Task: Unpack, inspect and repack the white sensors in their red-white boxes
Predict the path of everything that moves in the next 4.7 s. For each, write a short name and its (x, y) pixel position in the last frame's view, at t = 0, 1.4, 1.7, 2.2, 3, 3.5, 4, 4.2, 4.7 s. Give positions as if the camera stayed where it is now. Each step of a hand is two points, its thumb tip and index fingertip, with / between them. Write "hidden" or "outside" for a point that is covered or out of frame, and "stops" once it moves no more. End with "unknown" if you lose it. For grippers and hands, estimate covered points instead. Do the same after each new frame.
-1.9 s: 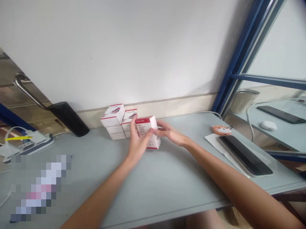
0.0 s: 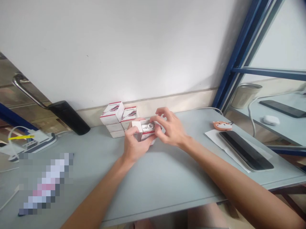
red-white sensor box: (146, 130) (144, 129) (142, 127) (143, 128) (146, 128) (154, 124) (160, 115) (169, 103) (169, 114)
white motion sensor: hidden hidden hidden hidden hidden (156, 122) (188, 97) (191, 101) (185, 105)
clear plastic bag: hidden hidden hidden hidden hidden (158, 120) (190, 94) (194, 100) (187, 105)
white mounting bracket: (148, 127) (165, 128) stops
small white swivel joint: hidden (158, 122) (162, 118) (166, 113) hidden hidden (173, 125) stops
left hand: (156, 133)/(140, 132) (150, 133)/(153, 126) (149, 130)/(149, 123) (147, 129)/(146, 123) (152, 132)/(155, 129) (155, 132)/(158, 123) (155, 126)/(164, 117) (159, 115)/(173, 104) (157, 121)/(171, 110)
right hand: (158, 126)/(151, 122) (161, 116)/(160, 119) (159, 126)/(153, 126) (170, 113)/(166, 115) (156, 120)/(153, 121) (159, 116)/(158, 117) (202, 87)/(199, 91) (205, 97)/(205, 99) (197, 103)/(197, 103)

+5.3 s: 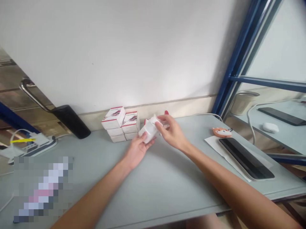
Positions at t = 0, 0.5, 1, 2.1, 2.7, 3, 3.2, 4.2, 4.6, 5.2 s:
white motion sensor: (150, 130) (156, 133) (161, 133) (155, 138) (158, 140) (161, 147) (161, 147) (148, 139) (148, 136) (150, 137)
clear plastic bag: (152, 128) (156, 131) (166, 125) (172, 121) (180, 122) (184, 122) (184, 122) (184, 122) (184, 122) (182, 120)
left hand: (148, 132)/(151, 128) (147, 130)/(156, 130) (154, 137)/(157, 135) (149, 135)/(150, 126) (152, 135)/(160, 132) (156, 141)/(165, 138) (156, 141)/(165, 140) (144, 135)/(153, 134) (144, 133)/(153, 130) (146, 133)/(154, 131)
right hand: (157, 122)/(157, 121) (166, 114)/(166, 115) (175, 110)/(176, 106) (176, 114)/(172, 111) (173, 109)/(171, 116) (198, 96)/(196, 103) (201, 97)/(201, 101) (157, 125)/(155, 130) (183, 117)/(179, 113) (184, 118)/(182, 118)

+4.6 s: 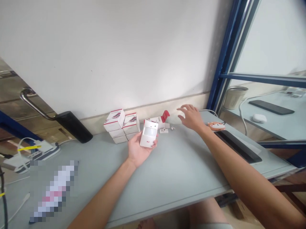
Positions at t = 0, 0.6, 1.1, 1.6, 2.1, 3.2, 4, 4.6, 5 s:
clear plastic bag: (177, 118) (178, 117) (165, 116) (159, 123) (161, 123) (160, 119) (159, 116) (151, 116) (150, 124)
left hand: (144, 132)/(152, 128) (146, 132)/(153, 129) (144, 130)/(153, 127) (141, 129)/(150, 126) (146, 131)/(155, 131) (146, 132)/(148, 123) (149, 131)/(148, 125) (144, 127)/(147, 126) (151, 135)/(149, 130)
right hand: (179, 114)/(176, 111) (181, 115)/(179, 116) (174, 110)/(170, 111) (169, 116)/(165, 119) (171, 114)/(167, 117) (160, 123)/(157, 121) (156, 129)/(151, 129) (152, 125)/(152, 127) (155, 131)/(155, 131)

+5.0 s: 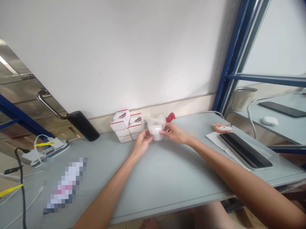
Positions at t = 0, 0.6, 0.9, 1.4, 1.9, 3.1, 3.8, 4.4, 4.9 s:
white motion sensor: (155, 129) (156, 131) (155, 131) (148, 129) (150, 129) (152, 129) (148, 135) (156, 129) (191, 102)
clear plastic bag: (156, 124) (156, 129) (155, 130) (150, 129) (150, 129) (154, 129) (149, 134) (156, 129) (191, 102)
left hand: (155, 135)/(153, 130) (159, 142)/(156, 130) (159, 137)/(152, 127) (149, 128)/(150, 125) (150, 127)/(150, 122) (144, 126)/(152, 128) (141, 124)/(149, 126) (147, 125)/(153, 122) (162, 124)/(164, 116)
right hand: (159, 131)/(160, 131) (161, 138)/(160, 135) (162, 142)/(161, 139) (160, 134)/(163, 140) (157, 126)/(158, 124) (164, 126)/(166, 131) (155, 144)/(154, 122) (156, 142)/(153, 117) (188, 100)/(197, 97)

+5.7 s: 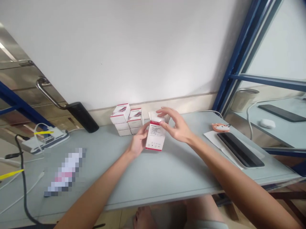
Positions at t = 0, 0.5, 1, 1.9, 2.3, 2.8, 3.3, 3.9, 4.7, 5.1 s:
red-white sensor box: (155, 135) (153, 131) (153, 133) (153, 133) (153, 133) (151, 128) (152, 131) (158, 138) (158, 140) (145, 122)
white mounting bracket: (167, 126) (168, 126) (154, 121) (152, 127) (152, 127) (154, 126) (152, 127) hidden hidden hidden
small white swivel joint: hidden hidden hidden hidden (177, 125) (157, 122) (153, 126) hidden hidden hidden
left hand: (150, 130)/(152, 121) (145, 127)/(147, 120) (158, 133)/(152, 123) (153, 134)/(145, 122) (153, 133)/(144, 126) (155, 131)/(153, 130) (155, 130)/(146, 124) (155, 130)/(150, 123) (154, 131)/(151, 129) (127, 119)/(127, 118)
right hand: (160, 123)/(157, 113) (167, 124)/(164, 121) (160, 122)/(158, 118) (160, 122)/(155, 117) (176, 126)/(176, 124) (163, 122)/(159, 121) (162, 127)/(155, 122) (158, 124)/(159, 119) (159, 129)/(160, 127) (152, 135)/(154, 117)

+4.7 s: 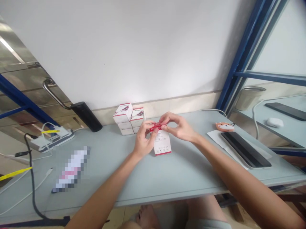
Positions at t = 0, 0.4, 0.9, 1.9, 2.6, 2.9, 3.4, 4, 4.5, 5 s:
red-white sensor box: (161, 139) (148, 121) (136, 109) (193, 101) stops
red-white sensor box: (123, 113) (123, 113) (123, 113) (180, 104) (180, 103) (181, 102) (181, 103) (154, 119) (157, 123) (164, 127)
stack of red-white boxes: (131, 125) (131, 125) (131, 125) (187, 117) (188, 116) (188, 115) (185, 114) stops
left hand: (156, 130)/(154, 128) (130, 118)/(129, 118) unknown
right hand: (161, 128)/(162, 127) (155, 134)/(156, 116) (132, 119)/(127, 111) (206, 100)/(198, 102) (206, 99)/(198, 100) (206, 99)/(200, 97) (175, 114)/(175, 101) (161, 126)/(162, 113) (162, 124)/(159, 116) (171, 111)/(167, 115)

